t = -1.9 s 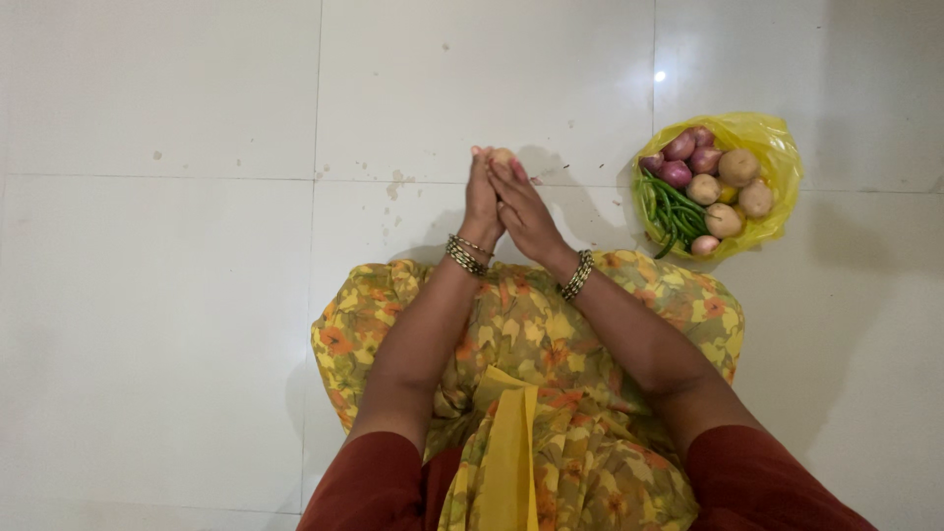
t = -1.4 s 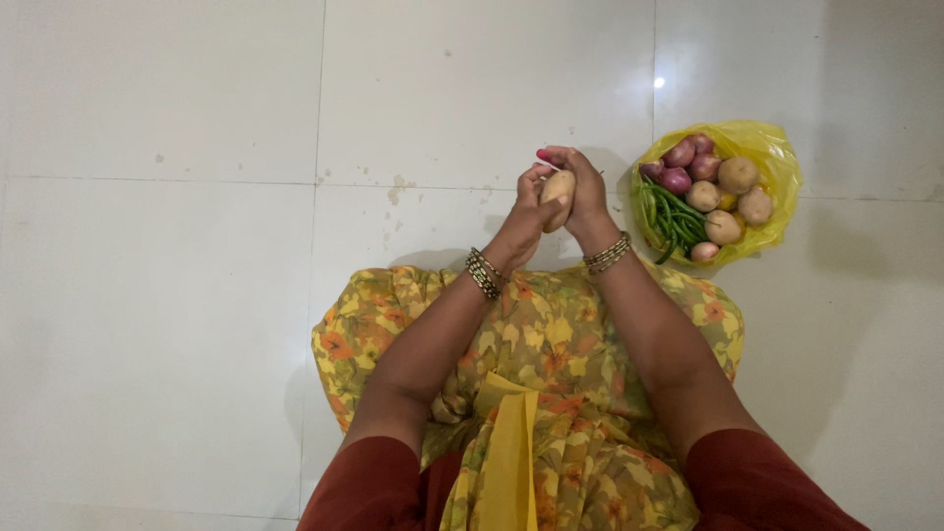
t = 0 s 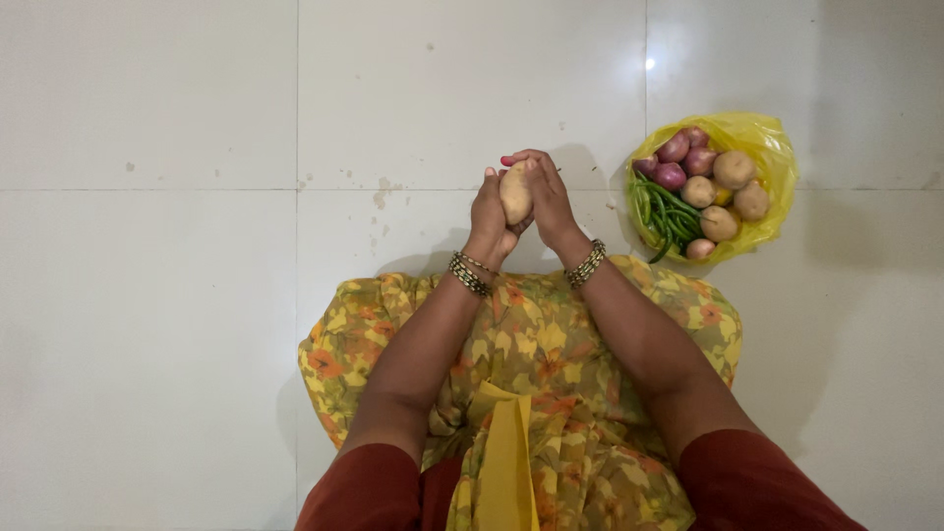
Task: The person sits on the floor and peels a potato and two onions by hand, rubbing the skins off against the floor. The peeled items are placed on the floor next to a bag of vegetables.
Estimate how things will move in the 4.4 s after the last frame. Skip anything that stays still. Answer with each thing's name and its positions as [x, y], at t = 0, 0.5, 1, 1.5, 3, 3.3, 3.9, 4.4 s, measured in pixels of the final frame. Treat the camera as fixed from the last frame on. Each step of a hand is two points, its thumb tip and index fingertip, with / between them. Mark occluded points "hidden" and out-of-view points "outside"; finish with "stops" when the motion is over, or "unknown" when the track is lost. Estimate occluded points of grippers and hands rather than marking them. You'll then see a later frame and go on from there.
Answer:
oblong tan potato: [516, 193] [503, 184] [481, 166] [530, 188] [541, 190] [539, 196] [487, 177] [501, 182]
left hand: [487, 171]/[513, 172] [471, 167]/[501, 168] [455, 161]/[467, 151] [524, 168]/[530, 160] [548, 188]/[546, 182] [548, 189]/[532, 169] [454, 157]/[479, 157] [473, 155]/[495, 162]
right hand: [532, 159]/[514, 157] [512, 175]/[515, 148] [488, 205]/[476, 179] [533, 164]/[524, 152] [535, 166]/[524, 164] [545, 161]/[528, 158] [536, 163]/[497, 182] [565, 146]/[535, 188]

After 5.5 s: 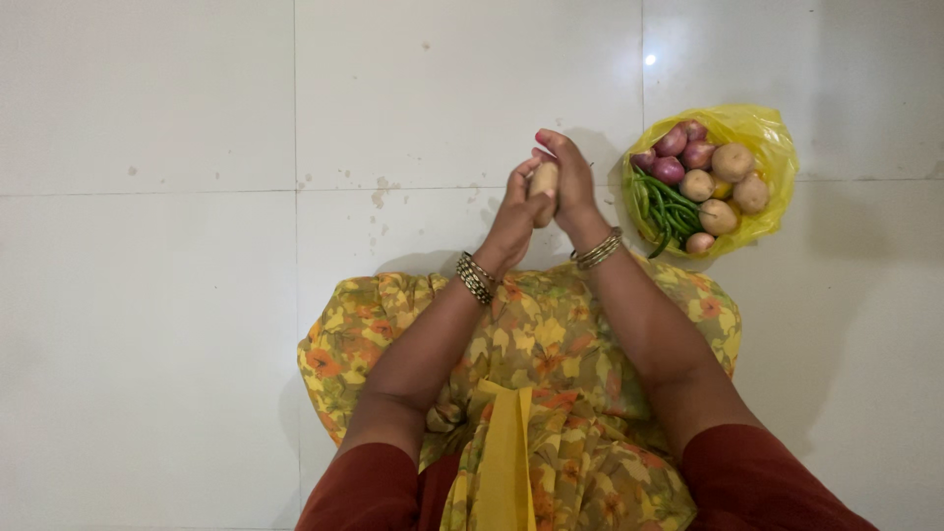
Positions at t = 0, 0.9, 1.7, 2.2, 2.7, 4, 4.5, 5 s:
oblong tan potato: [543, 190] [519, 193] [477, 172] [498, 172] [533, 197] [541, 195] [478, 168] [532, 198]
left hand: [550, 194]/[543, 161] [507, 163]/[519, 164] [455, 160]/[469, 149] [459, 157]/[509, 156] [543, 185]/[543, 166] [551, 196]/[540, 163] [461, 160]/[470, 147] [523, 172]/[536, 163]
right hand: [555, 141]/[540, 134] [521, 155]/[506, 157] [487, 203]/[483, 164] [491, 189]/[485, 168] [543, 151]/[521, 163] [555, 147]/[537, 138] [486, 201]/[483, 163] [531, 164]/[522, 150]

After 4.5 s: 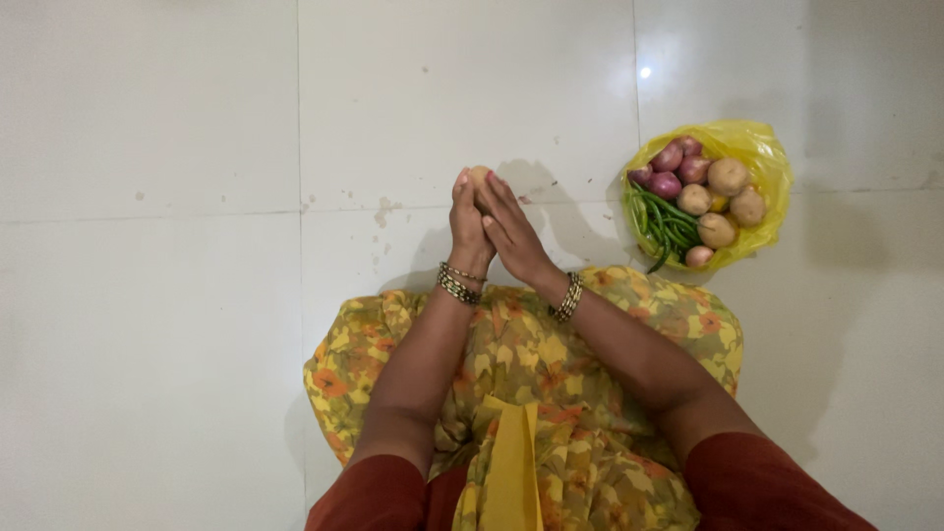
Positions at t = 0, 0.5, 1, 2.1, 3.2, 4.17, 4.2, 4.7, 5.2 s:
oblong tan potato: [479, 186] [531, 214] [510, 206] [520, 225] [504, 211] [475, 184] [480, 185] [529, 214] [462, 180]
left hand: [462, 179]/[471, 166] [523, 190]/[536, 180] [505, 187]/[512, 178] [530, 221]/[524, 194] [478, 189]/[506, 193] [460, 177]/[478, 161] [465, 178]/[482, 161] [536, 205]/[527, 176] [449, 175]/[452, 158]
right hand: [487, 219]/[484, 182] [531, 182]/[521, 168] [512, 195]/[506, 172] [528, 175]/[513, 169] [517, 172]/[500, 179] [482, 213]/[468, 175] [485, 208]/[471, 171] [543, 158]/[529, 152] [465, 223]/[460, 186]

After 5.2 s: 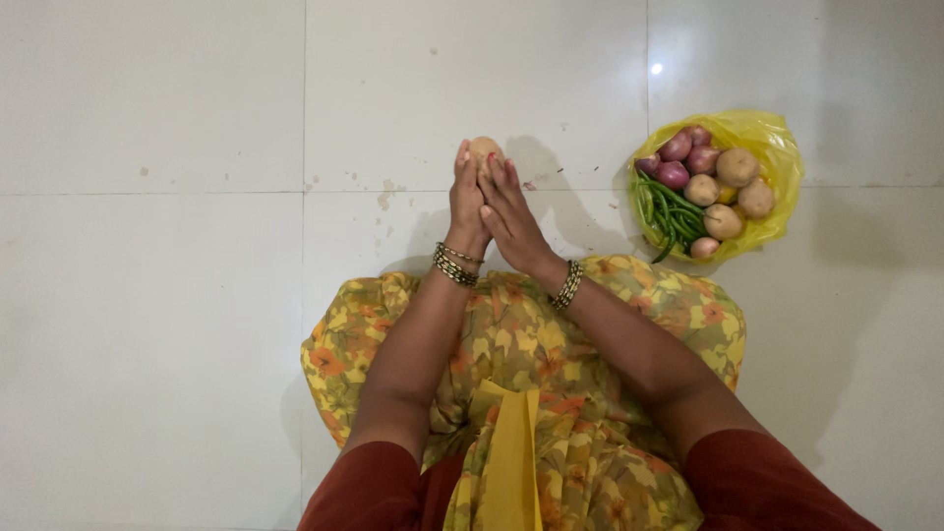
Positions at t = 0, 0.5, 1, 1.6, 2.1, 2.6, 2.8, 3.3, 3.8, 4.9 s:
oblong tan potato: [484, 161] [525, 190] [492, 174] [415, 163] [437, 166] stops
purple-red onion: [673, 176] [673, 176] [673, 176] [673, 176] [657, 164] [642, 153] [636, 148] [501, 159] [554, 175] [504, 154]
left hand: [468, 157]/[470, 141] [495, 165]/[525, 164] [488, 164]/[507, 161] [430, 166]/[399, 145] [458, 174]/[415, 147] [509, 195]/[486, 159] [507, 178]/[492, 159] [493, 144]/[502, 130] [554, 176]/[561, 152] [506, 142]/[514, 140]
right hand: [484, 205]/[481, 168] [540, 155]/[517, 155] [501, 196]/[505, 160] [482, 240]/[479, 222] [662, 163]/[676, 147] [658, 154]/[692, 130] [616, 148]/[646, 115] [502, 193]/[503, 150] [597, 120]/[602, 88] [507, 173]/[516, 125]

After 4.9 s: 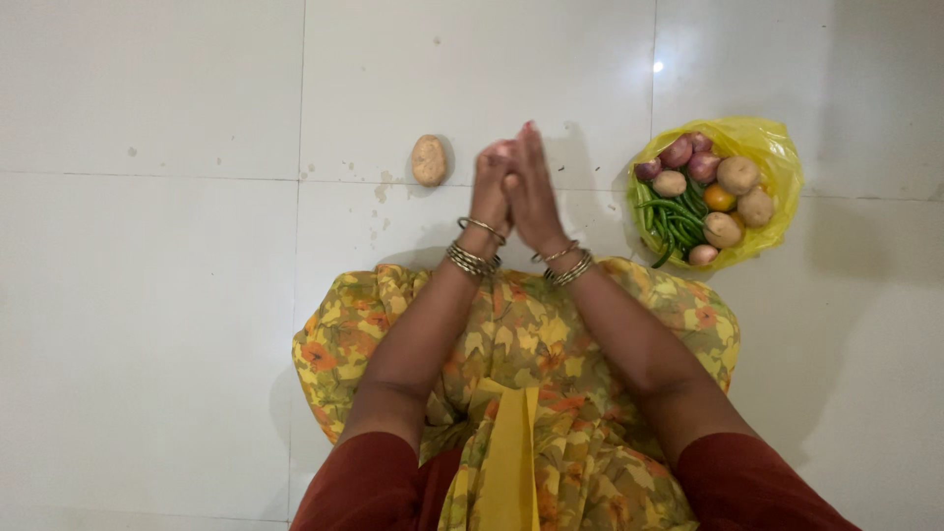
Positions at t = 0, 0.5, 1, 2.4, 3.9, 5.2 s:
purple-red onion: [510, 158] [555, 195] [491, 154] [557, 196] [498, 161] [549, 189]
left hand: [509, 144]/[517, 141] [557, 188]/[561, 174] [481, 145]/[484, 142] [561, 193]/[562, 174] [494, 143]/[498, 154] [552, 184]/[557, 171]
right hand: [510, 176]/[520, 127] [604, 128]/[596, 108] [491, 195]/[499, 145] [597, 131]/[589, 118] [498, 186]/[511, 143] [582, 133]/[580, 116]

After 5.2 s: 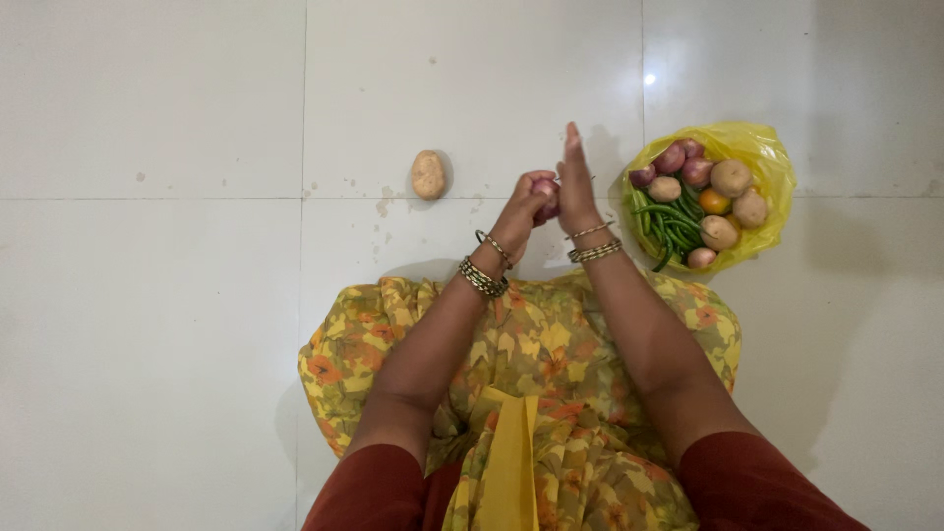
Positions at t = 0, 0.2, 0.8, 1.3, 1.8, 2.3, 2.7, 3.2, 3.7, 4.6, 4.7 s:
purple-red onion: [544, 198] [546, 196] [520, 184] [505, 176] [539, 196] [483, 170] [543, 198] [489, 168] [541, 200] [540, 193] [547, 195]
left hand: [549, 191]/[553, 178] [552, 192]/[543, 172] [516, 173]/[522, 160] [511, 162]/[518, 165] [543, 185]/[548, 178] [477, 155]/[486, 165] [549, 187]/[554, 181] [481, 153]/[485, 153] [541, 187]/[549, 180] [542, 181]/[546, 173] [548, 195]/[551, 177]
right hand: [577, 141]/[575, 123] [582, 138]/[582, 120] [523, 158]/[541, 128] [512, 176]/[521, 140] [567, 144]/[568, 123] [486, 204]/[492, 159] [573, 136]/[572, 115] [491, 197]/[499, 152] [570, 142]/[561, 124] [565, 142]/[567, 119] [583, 138]/[576, 120]

